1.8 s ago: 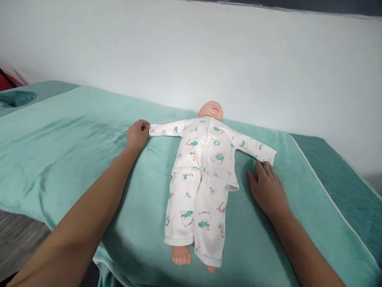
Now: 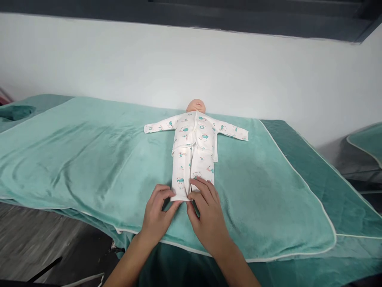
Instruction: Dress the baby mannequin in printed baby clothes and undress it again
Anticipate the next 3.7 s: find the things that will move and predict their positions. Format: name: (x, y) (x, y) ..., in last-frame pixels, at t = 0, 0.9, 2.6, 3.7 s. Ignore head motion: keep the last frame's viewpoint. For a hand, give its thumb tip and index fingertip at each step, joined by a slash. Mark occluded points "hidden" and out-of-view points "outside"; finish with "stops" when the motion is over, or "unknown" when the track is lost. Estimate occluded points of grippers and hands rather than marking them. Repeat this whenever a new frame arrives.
left hand: (177, 198)/(177, 196) (191, 202)/(195, 192) (173, 134)/(172, 131) (177, 136)/(176, 132)
right hand: (192, 200)/(186, 200) (208, 202)/(207, 206) (218, 137)/(217, 138) (232, 131)/(224, 131)

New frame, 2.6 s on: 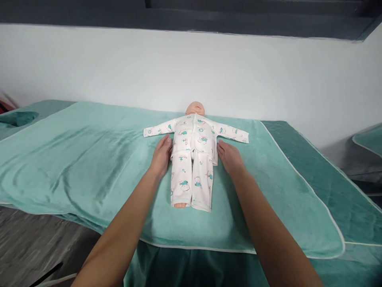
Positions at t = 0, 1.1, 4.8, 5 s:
bundle of white leaf-print clothes: hidden hidden (261, 165) (268, 163)
left hand: (172, 138)/(171, 135) (176, 140)/(175, 136) (165, 154)/(169, 147) (186, 121)/(191, 116)
right hand: (217, 140)/(216, 141) (231, 134)/(224, 134) (256, 158)/(268, 148) (218, 147)/(220, 138)

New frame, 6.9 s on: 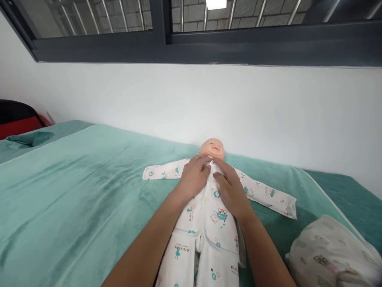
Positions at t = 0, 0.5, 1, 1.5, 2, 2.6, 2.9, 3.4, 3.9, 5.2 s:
left hand: (209, 166)/(216, 160) (209, 163)/(215, 159) (209, 163)/(215, 159) (209, 163)/(216, 160) (208, 164)/(217, 160) (208, 163)/(216, 160) (207, 166)/(220, 167) (202, 169)/(211, 167) (206, 178)/(207, 180) (204, 179)/(206, 181)
right hand: (218, 172)/(211, 158) (219, 172)/(213, 159) (217, 169)/(214, 159) (217, 170)/(215, 160) (217, 170)/(215, 161) (218, 169)/(214, 161) (219, 169)/(213, 158) (223, 168)/(218, 163) (222, 179)/(215, 177) (217, 178)/(213, 178)

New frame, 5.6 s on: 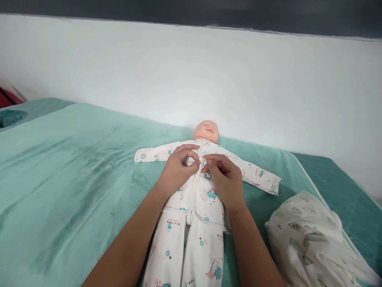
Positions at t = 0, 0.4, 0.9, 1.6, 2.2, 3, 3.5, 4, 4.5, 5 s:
left hand: (196, 162)/(199, 162) (198, 160)/(199, 162) (196, 162)/(199, 162) (198, 157)/(203, 159) (198, 159)/(203, 158) (201, 161)/(207, 160) (199, 184)/(194, 182) (198, 181)/(192, 181) (193, 179)/(191, 181) (193, 179)/(193, 181)
right hand: (209, 161)/(203, 158) (213, 157)/(209, 155) (202, 160)/(203, 162) (205, 160)/(203, 160) (214, 159)/(209, 158) (213, 158)/(208, 157) (207, 160)/(200, 159) (204, 170)/(202, 176) (200, 181)/(201, 184) (203, 179)/(202, 182)

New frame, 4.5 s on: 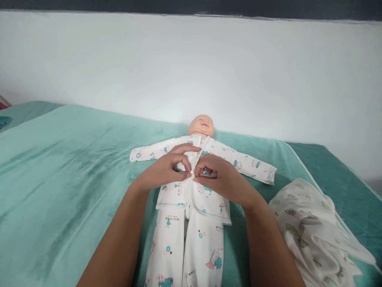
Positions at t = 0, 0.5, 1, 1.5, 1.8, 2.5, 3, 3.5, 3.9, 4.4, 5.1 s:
baby mannequin: (195, 167) (195, 167) (195, 167) (195, 167) (195, 167) (195, 167) (195, 167) (198, 168) (200, 168) (214, 169) (206, 169)
white baby shirt with teal print: (193, 175) (193, 175) (195, 175) (195, 174) (195, 176) (228, 187) (233, 185) (165, 175) (166, 175) (173, 176) (168, 174)
left hand: (190, 174)/(188, 176) (190, 174)/(189, 176) (195, 173)/(199, 175) (192, 162)/(187, 164) (190, 158)/(189, 158) (175, 146)/(181, 140) (162, 144)/(169, 141) (166, 150)/(171, 138) (162, 146)/(162, 138) (156, 144)/(160, 142) (157, 149)/(160, 144)
right hand: (197, 175)/(198, 178) (200, 173)/(199, 176) (203, 171)/(200, 171) (199, 158)/(202, 150) (204, 155)/(204, 149) (222, 152)/(219, 145) (238, 151)/(231, 144) (175, 150)/(174, 142) (170, 153)/(172, 147) (181, 143)/(185, 142) (172, 143)/(169, 141)

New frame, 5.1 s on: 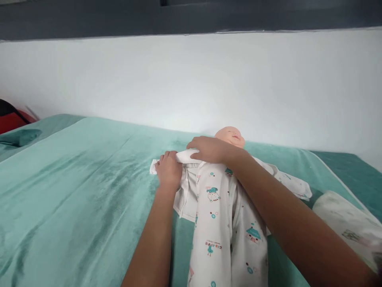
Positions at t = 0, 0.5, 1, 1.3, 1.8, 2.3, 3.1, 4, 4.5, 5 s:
baby mannequin: (230, 182) (224, 181) (224, 181) (223, 183) (215, 178) (204, 175) (198, 179) (210, 185) stops
white baby shirt with teal print: (187, 187) (183, 186) (262, 201) (263, 197) (259, 190) (251, 193) (254, 192) (280, 199) stops
white baby pants with teal print: (230, 226) (230, 226) (230, 226) (230, 226) (230, 226) (230, 226) (230, 226) (227, 251) outside outside
left hand: (176, 160)/(179, 155) (172, 162)/(174, 151) (252, 173)/(253, 167) (254, 171)/(254, 168) (247, 164)/(249, 160) (233, 150)/(236, 148) (225, 153)/(228, 149) (219, 156)/(216, 157) (224, 163)/(214, 176) (192, 192)/(185, 198)
right hand: (194, 155)/(190, 153) (262, 176)/(249, 161) (261, 170)/(251, 158) (266, 168)/(261, 158) (272, 171)/(264, 161) (288, 180)/(275, 168) (305, 178)/(298, 165) (230, 171)/(226, 161) (223, 180)/(232, 185) (236, 197)/(248, 211)

